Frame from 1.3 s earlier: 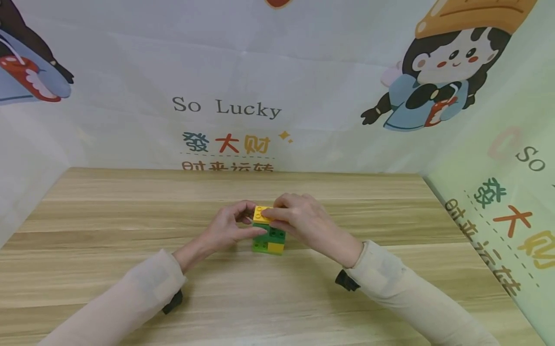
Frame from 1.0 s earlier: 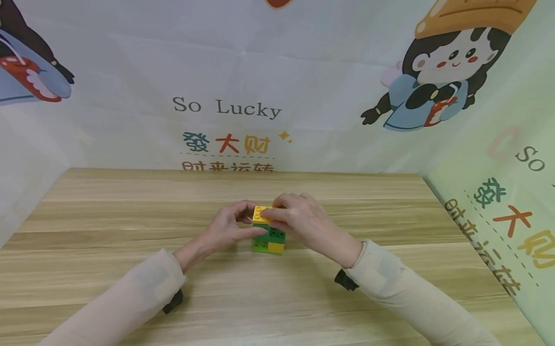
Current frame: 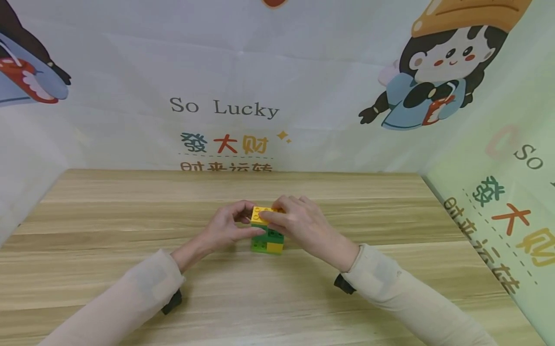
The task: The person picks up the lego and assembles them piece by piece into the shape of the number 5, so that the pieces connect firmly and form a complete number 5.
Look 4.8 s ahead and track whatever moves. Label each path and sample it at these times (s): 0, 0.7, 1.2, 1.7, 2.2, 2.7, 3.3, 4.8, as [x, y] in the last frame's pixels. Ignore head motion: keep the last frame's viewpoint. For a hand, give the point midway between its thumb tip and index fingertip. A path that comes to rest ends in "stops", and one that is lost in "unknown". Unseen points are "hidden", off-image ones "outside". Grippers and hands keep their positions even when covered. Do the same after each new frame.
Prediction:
right hand: [259, 219] [259, 218] [258, 219] [259, 218] [265, 219] [276, 218] [285, 220] [279, 226]

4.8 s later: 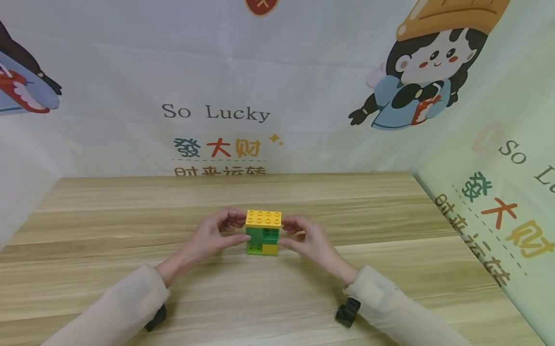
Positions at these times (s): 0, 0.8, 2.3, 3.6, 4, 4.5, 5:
flat yellow lego plate: [264, 218] [264, 219] [265, 199] [266, 192] stops
green and yellow lego assembly: [263, 240] [263, 240] [264, 228] [264, 220] stops
left hand: [244, 223] [247, 225] [249, 211] [250, 203] stops
right hand: [274, 228] [270, 231] [271, 220] [270, 214] stops

